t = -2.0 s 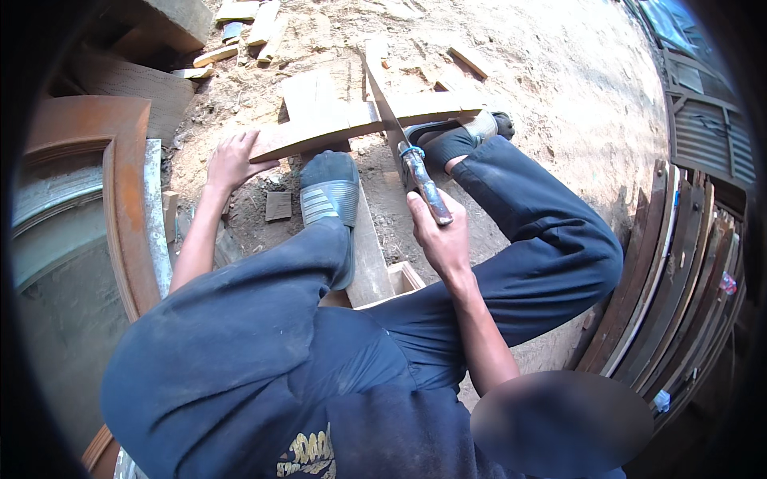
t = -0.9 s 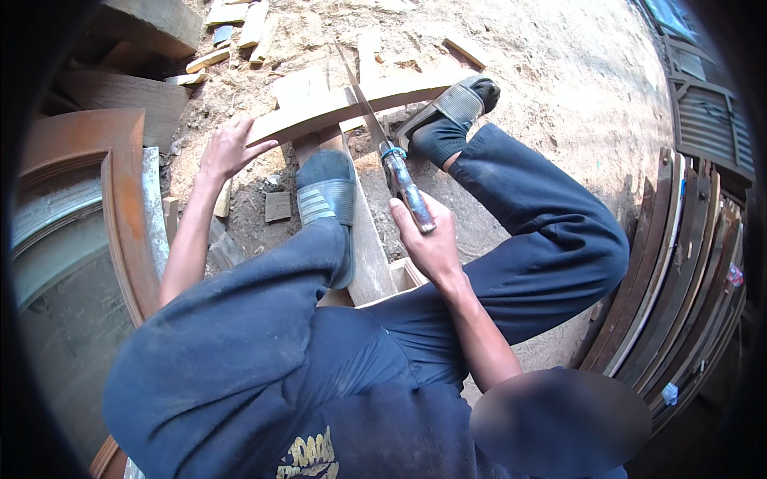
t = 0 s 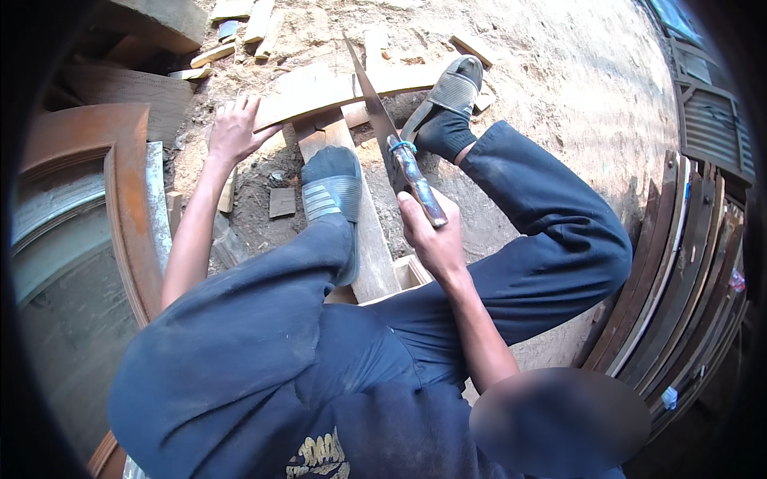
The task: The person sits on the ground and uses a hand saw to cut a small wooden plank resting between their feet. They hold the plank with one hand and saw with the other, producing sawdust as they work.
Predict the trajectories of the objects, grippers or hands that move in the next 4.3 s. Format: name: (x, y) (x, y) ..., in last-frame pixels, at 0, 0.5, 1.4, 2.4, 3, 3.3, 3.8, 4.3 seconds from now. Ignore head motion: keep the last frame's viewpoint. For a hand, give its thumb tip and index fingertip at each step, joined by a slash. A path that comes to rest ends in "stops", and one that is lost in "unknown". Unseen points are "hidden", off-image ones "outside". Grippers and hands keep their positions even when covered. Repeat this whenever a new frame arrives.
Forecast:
hand saw: (393, 139) (390, 143) (397, 140) (391, 148) (378, 128) (384, 139) (378, 134) (354, 128)
left hand: (278, 125)/(255, 98) (288, 126)/(263, 95) (292, 118)/(270, 100) (293, 119)/(271, 93) (293, 109)/(275, 80) (296, 110)/(274, 80) (281, 131)/(256, 109) (275, 140)/(253, 112)
right hand: (399, 198)/(407, 216) (393, 199)/(402, 212) (403, 198)/(409, 217) (397, 208)/(405, 224) (386, 184)/(393, 200) (392, 195)/(396, 205) (385, 189)/(390, 198) (362, 182)/(372, 197)

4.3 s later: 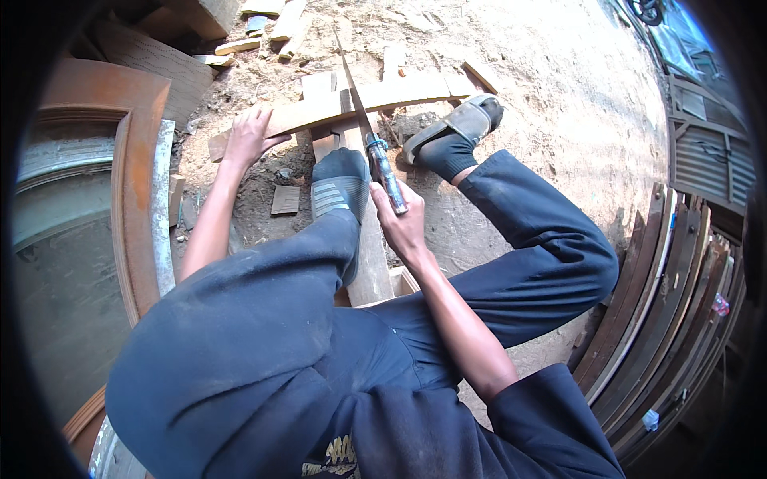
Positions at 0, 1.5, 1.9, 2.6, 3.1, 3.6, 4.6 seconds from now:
hand saw: (372, 137) (384, 161) (400, 182) (398, 166) (427, 176) (505, 108) (483, 144)
curved wooden plank: (340, 105) (352, 108) (362, 112) (366, 107) (367, 111) (364, 101) (360, 110)
small wooden block: (371, 123) (371, 123) (371, 123) (371, 123) (371, 123) (371, 123) (390, 129)
left hand: (288, 140)/(270, 110) (285, 152)/(278, 120) (283, 152)/(278, 134) (292, 154)/(284, 135) (292, 153)/(289, 133) (286, 149)/(287, 128) (275, 154)/(273, 132)
right hand: (373, 188)/(380, 203) (392, 213)/(398, 225) (408, 239)/(413, 252) (409, 225)/(418, 243) (452, 235)/(451, 248) (485, 131)/(491, 138) (386, 147)/(407, 126)

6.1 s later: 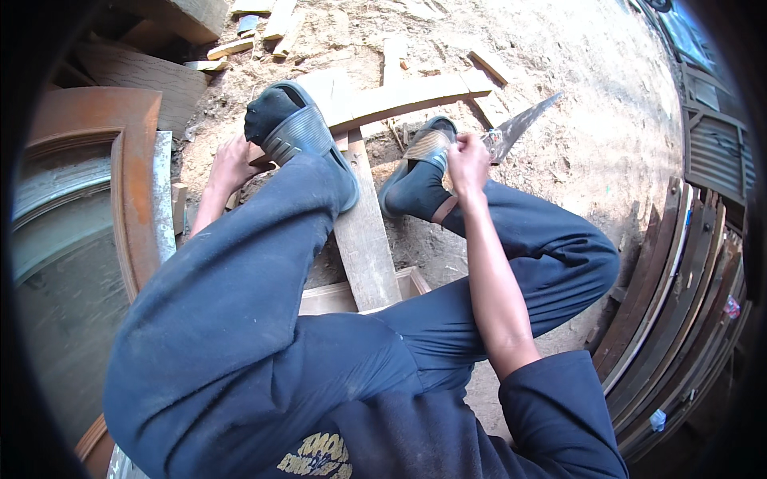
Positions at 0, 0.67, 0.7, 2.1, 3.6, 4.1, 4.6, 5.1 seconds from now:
curved wooden plank: (364, 108) (361, 112) (349, 117) (365, 93) (366, 102) (366, 113) (367, 110) (372, 109)
small wooden block: hidden (348, 150) (338, 152) (350, 132) (345, 143) (341, 148) (351, 152) (351, 152)
left hand: (269, 165)/(257, 137) (266, 169)/(255, 142) (262, 172)/(251, 146) (270, 129)/(270, 115) (268, 148)/(267, 126) (270, 158)/(267, 134) (272, 157)/(267, 142) (265, 141)/(267, 127)
right hand: (450, 146)/(451, 145) (356, 145)/(360, 160) (361, 146)/(366, 160) (346, 142)/(368, 130) (346, 147)/(362, 145) (356, 146)/(362, 152) (463, 131)/(463, 142) (465, 162)/(472, 159)

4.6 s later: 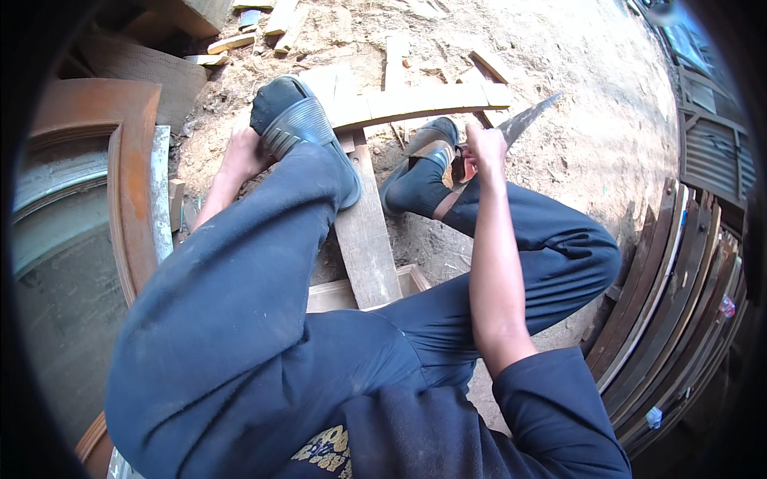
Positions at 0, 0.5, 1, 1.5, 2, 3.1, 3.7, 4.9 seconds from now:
hand saw: (509, 132) (513, 142) (566, 150) (624, 186) (490, 165) (445, 177) (451, 182) (531, 220)
curved wooden plank: (372, 108) (379, 108) (392, 105) (397, 114) (376, 108) (381, 100) (386, 100) (399, 105)
left hand: (275, 152)/(271, 137) (269, 136)/(272, 122) (271, 138)/(273, 129) (268, 122)/(267, 108) (264, 148)/(262, 134) (265, 151)/(262, 133) (261, 151)/(256, 131) outside
right hand: (467, 131)/(467, 142) (467, 162)/(474, 159) (529, 135)/(529, 138) (572, 143)/(548, 148) (422, 189)/(425, 204) (404, 202)/(411, 217) (418, 225)/(427, 242) (439, 241)/(446, 255)

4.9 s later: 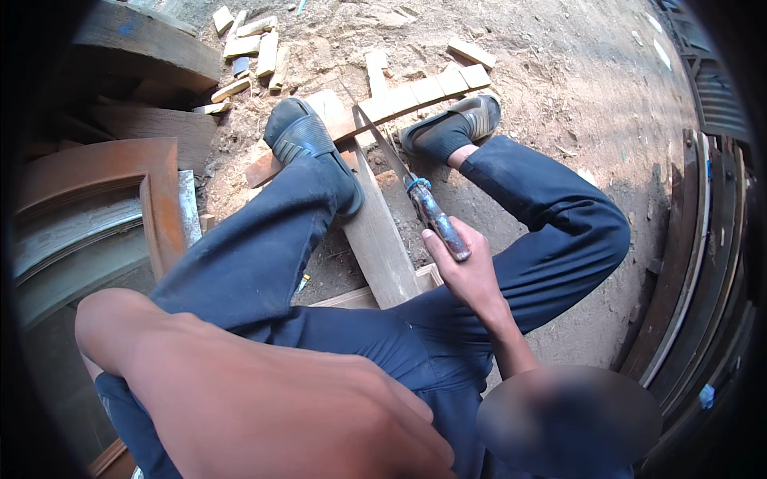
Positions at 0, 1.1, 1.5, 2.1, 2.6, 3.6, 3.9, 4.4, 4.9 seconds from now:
hand saw: (411, 180) (405, 183) (413, 186) (417, 173) (410, 175) (413, 175) (422, 182) (411, 184) (420, 198)
left hand: outside outside outside (235, 153)/(240, 123) (278, 172)/(279, 150) (289, 172)/(286, 152) (286, 161)/(277, 145) (287, 153)/(275, 144) (295, 164)/(287, 148)
right hand: (425, 232)/(437, 245) (423, 236)/(431, 247) (424, 239)/(433, 249) (431, 225)/(440, 238) (424, 228)/(432, 236) (427, 227)/(435, 236) (436, 238)/(446, 250) (422, 241)/(434, 253) (430, 254)/(438, 266)

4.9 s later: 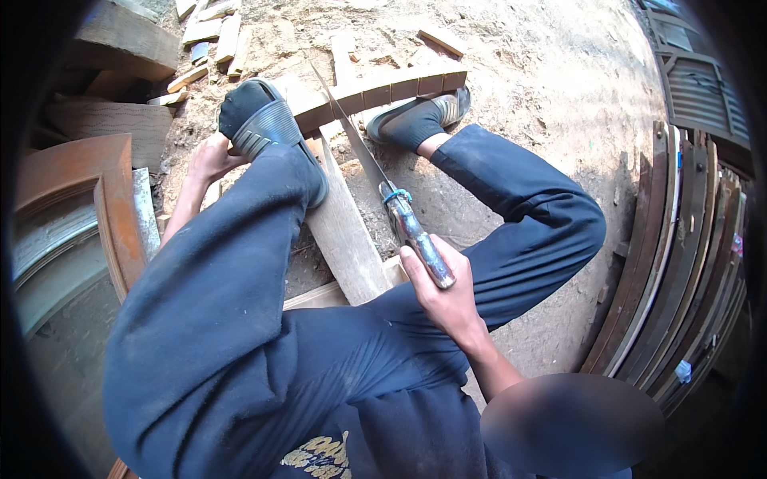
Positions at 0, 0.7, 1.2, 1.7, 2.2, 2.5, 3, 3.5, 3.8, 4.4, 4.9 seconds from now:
hand saw: (388, 190) (386, 185) (384, 179) (376, 161) (353, 146) (362, 156) (349, 129) (349, 131) (356, 148) (353, 153) (362, 171)
right hand: (402, 250)/(411, 261) (399, 246)/(410, 257) (397, 233)/(409, 244) (392, 216)/(402, 231) (381, 206)/(388, 219) (373, 211)/(383, 224) (355, 188)/(363, 202) (363, 190)/(371, 204) (361, 204)/(371, 218) (366, 216)/(374, 228) (369, 225)/(379, 239)

